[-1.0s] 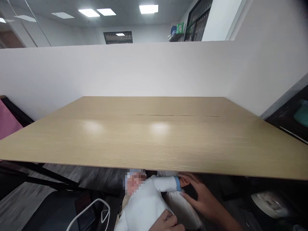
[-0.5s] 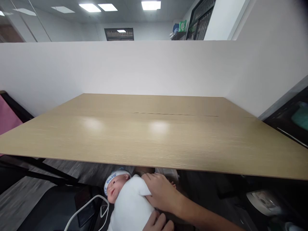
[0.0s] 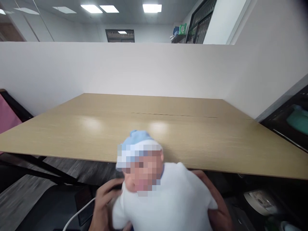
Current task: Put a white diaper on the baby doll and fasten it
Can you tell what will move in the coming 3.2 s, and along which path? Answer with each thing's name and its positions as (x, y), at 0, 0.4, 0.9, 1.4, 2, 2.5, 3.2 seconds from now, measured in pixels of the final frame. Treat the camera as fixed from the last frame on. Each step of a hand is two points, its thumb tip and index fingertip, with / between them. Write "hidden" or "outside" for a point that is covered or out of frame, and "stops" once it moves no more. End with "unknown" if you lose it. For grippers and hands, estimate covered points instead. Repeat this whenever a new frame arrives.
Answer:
baby doll in white outfit: (171, 215) (171, 185) (171, 174) (165, 153) (161, 130) (160, 117) (160, 115)
left hand: (124, 213)/(118, 192) (145, 163)/(147, 148) (145, 158)/(142, 150) (142, 145)/(135, 141) (142, 121)/(137, 121) (142, 111)/(138, 108) (137, 111)/(135, 108)
right hand: (195, 196)/(184, 177) (198, 164)/(194, 156) (196, 160)/(199, 161) (186, 147)/(192, 148) (176, 123)/(178, 122) (172, 112)/(175, 112) (179, 115)/(181, 111)

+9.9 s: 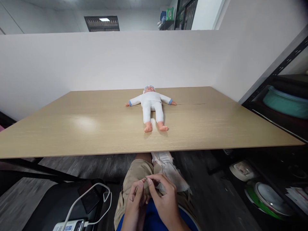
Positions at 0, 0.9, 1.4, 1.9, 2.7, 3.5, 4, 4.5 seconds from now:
left hand: (143, 183)/(145, 183) (152, 183)/(151, 186) (154, 191)/(154, 186) (140, 178)/(142, 176) (148, 184)/(147, 190) (150, 189)/(152, 184) (142, 184)/(145, 185) (144, 185)/(145, 191)
right hand: (151, 180)/(147, 182) (153, 178)/(149, 177) (154, 177)/(151, 179) (156, 179)/(151, 180) (154, 181)/(150, 180) (156, 180)/(152, 180) (157, 179)/(153, 178) (154, 182)/(150, 184)

